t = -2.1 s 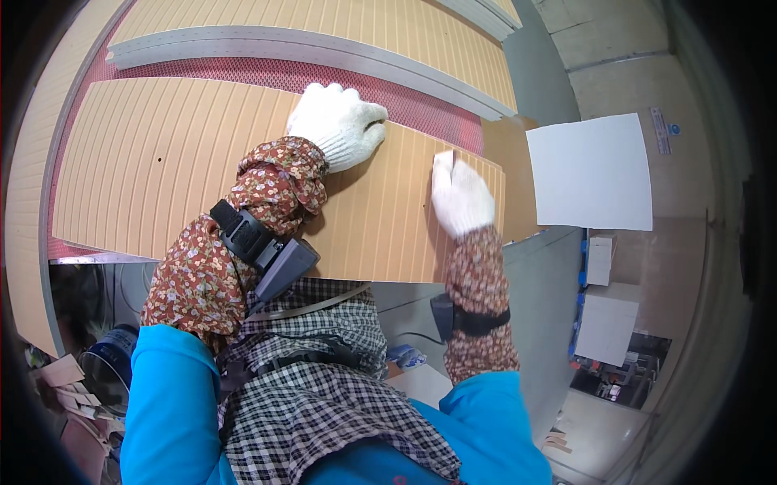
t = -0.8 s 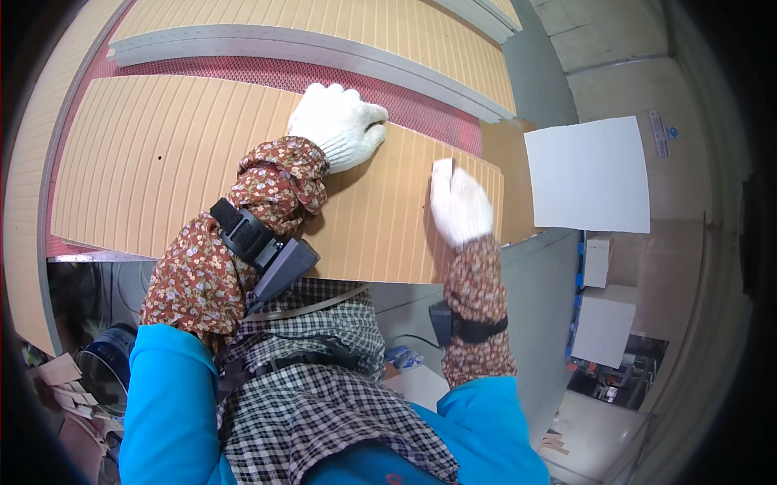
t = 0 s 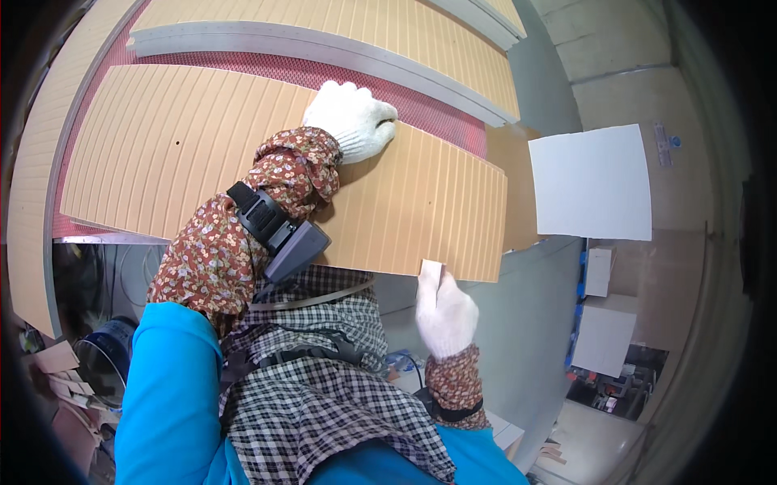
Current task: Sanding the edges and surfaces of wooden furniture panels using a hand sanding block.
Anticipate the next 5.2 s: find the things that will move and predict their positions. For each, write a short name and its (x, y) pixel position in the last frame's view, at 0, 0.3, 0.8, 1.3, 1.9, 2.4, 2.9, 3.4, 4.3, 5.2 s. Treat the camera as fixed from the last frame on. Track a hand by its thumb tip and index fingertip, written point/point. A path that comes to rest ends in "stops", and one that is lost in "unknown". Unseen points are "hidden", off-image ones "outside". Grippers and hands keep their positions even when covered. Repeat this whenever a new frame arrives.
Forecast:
small white sanding block: (431, 270) (426, 278) (444, 141) (432, 229) (439, 186) (440, 164) (416, 282) (430, 186) (418, 277) (438, 147)
right hand: (425, 278)/(432, 260) (419, 286)/(425, 270) (445, 135)/(443, 161) (423, 238)/(429, 228) (435, 186)/(435, 195) (437, 159)/(437, 178) (411, 282)/(414, 296) (426, 185)/(426, 198) (410, 279)/(415, 276) (438, 141)/(437, 164)

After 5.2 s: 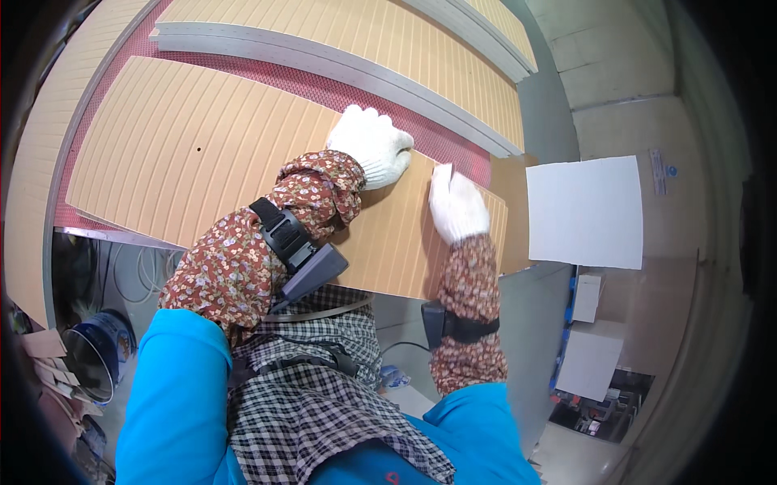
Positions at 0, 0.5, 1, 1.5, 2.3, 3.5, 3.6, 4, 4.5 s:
small white sanding block: (442, 172) (406, 293) (427, 200) (431, 181) (429, 193) (420, 234) (423, 200) (426, 143) (423, 212)
grooved tan wooden panel: (310, 182) (306, 181) (303, 181) (306, 181) (306, 182) (305, 182) (301, 183) (293, 180) (287, 167)
left hand: (405, 153)/(401, 144) (401, 151)/(398, 141) (401, 151)/(399, 143) (404, 152)/(400, 146) (402, 152)/(399, 144) (401, 152)/(398, 143) (398, 152)/(395, 143) (394, 147)/(392, 139) (389, 146)/(388, 134)
right hand: (442, 167)/(439, 188) (401, 296)/(404, 308) (425, 194)/(426, 214) (432, 174)/(428, 198) (427, 187)/(424, 209) (414, 233)/(418, 243) (424, 194)/(419, 216) (431, 135)/(425, 156) (415, 213)/(418, 217)

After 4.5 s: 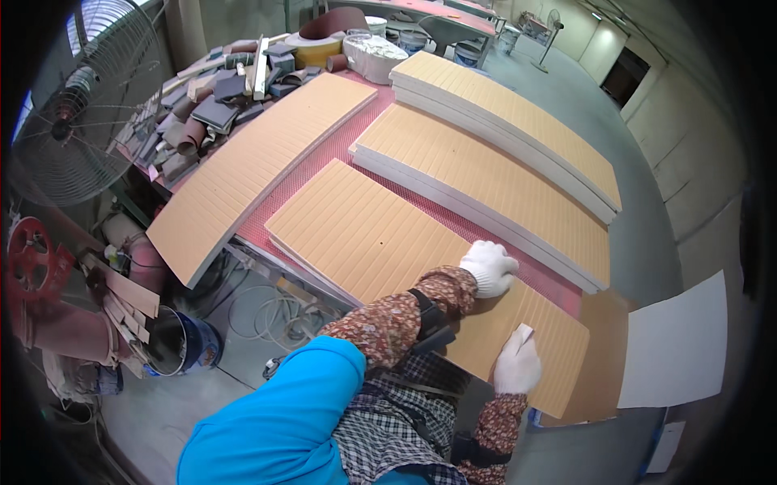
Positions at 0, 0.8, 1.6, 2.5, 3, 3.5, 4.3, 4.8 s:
small white sanding block: (523, 333) (512, 332) (516, 341) (494, 390) (526, 313) (531, 298) (520, 332) (534, 291)
grooved tan wooden panel: (431, 279) (457, 297) (460, 304) (459, 311) (451, 310) (448, 307) (445, 305) (443, 301)
left hand: (508, 278)/(508, 269) (296, 197)/(281, 184) (297, 228)/(280, 210) (490, 261)/(480, 258) stops
right hand: (517, 332)/(520, 338) (506, 336)/(505, 348) (515, 344)/(513, 361) (490, 391)/(492, 406) (525, 310)/(523, 330) (532, 294)/(529, 316) (518, 330)/(518, 344) (535, 285)/(531, 308)

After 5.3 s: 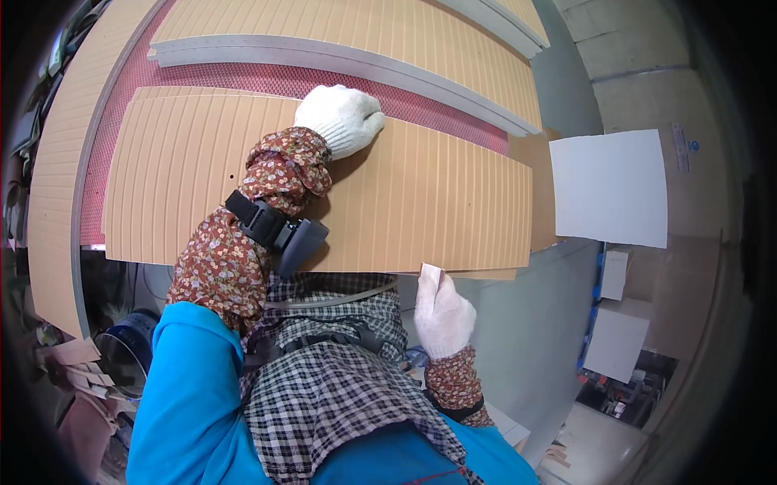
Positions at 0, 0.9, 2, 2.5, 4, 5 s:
small white sanding block: (430, 274) (437, 118) (436, 157) (441, 170) (437, 135) (431, 139)
right hand: (426, 275)/(430, 284) (429, 119)/(437, 133) (434, 154)/(435, 164) (438, 166)/(443, 185) (431, 138)/(440, 146) (429, 133)/(431, 154)

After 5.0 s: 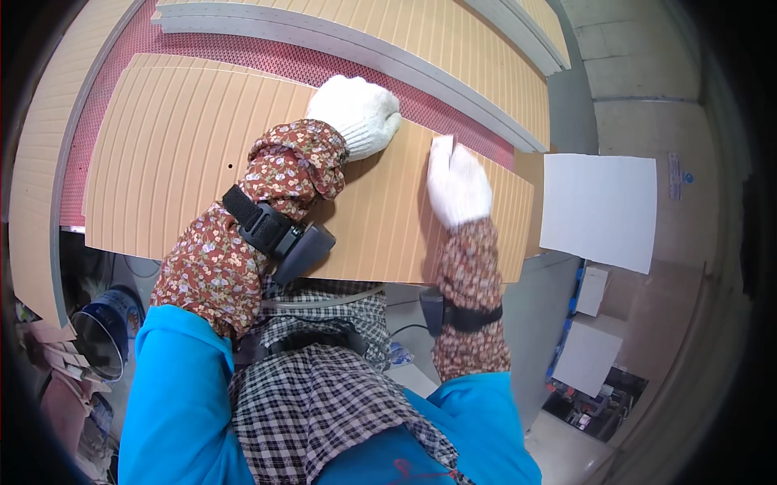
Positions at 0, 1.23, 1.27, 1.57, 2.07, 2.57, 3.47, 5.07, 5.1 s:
small white sanding block: (442, 144) (411, 275) (411, 269) (430, 166) (428, 171) (409, 272) (425, 139) (439, 242) (442, 241)
grooved tan wooden panel: (325, 183) (325, 179) (325, 179) (324, 181) (324, 179) (323, 178) (320, 179) (382, 180) (386, 180)
left hand: (395, 116)/(379, 120) (395, 113)/(382, 117) (395, 113)/(381, 118) (392, 114)/(376, 120) (393, 114)/(377, 120) (394, 113)/(379, 116) (392, 115)/(378, 118) (158, 130)/(131, 141) (163, 131)/(136, 141)
right hand: (442, 138)/(439, 158) (404, 278)/(408, 275) (405, 271)/(409, 268) (424, 160)/(425, 178) (420, 172)/(425, 177) (402, 273)/(409, 272) (422, 140)/(424, 159) (438, 246)/(433, 256) (443, 245)/(436, 255)

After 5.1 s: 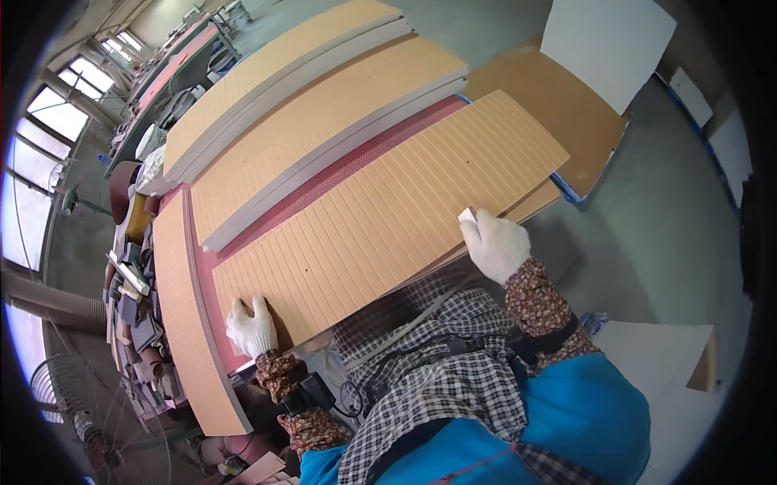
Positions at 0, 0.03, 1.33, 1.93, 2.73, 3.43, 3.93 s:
small white sanding block: (467, 217) (470, 214) (472, 211) (411, 131) (449, 175) (460, 182) (492, 234)
grooved tan wooden panel: (386, 221) (389, 218) (403, 215) (396, 221) (398, 222) (386, 222) (388, 221)
left hand: (255, 298)/(247, 313) (258, 297)/(249, 311) (292, 295)/(262, 286) (295, 293)/(265, 285) (292, 301)/(262, 291) (294, 293)/(263, 286) (294, 291)/(263, 284)
right hand: (465, 221)/(480, 230) (468, 217)/(482, 227) (468, 213)/(489, 222) (405, 130)/(426, 138) (442, 175)/(468, 186) (452, 182)/(476, 191) (492, 245)/(491, 228)

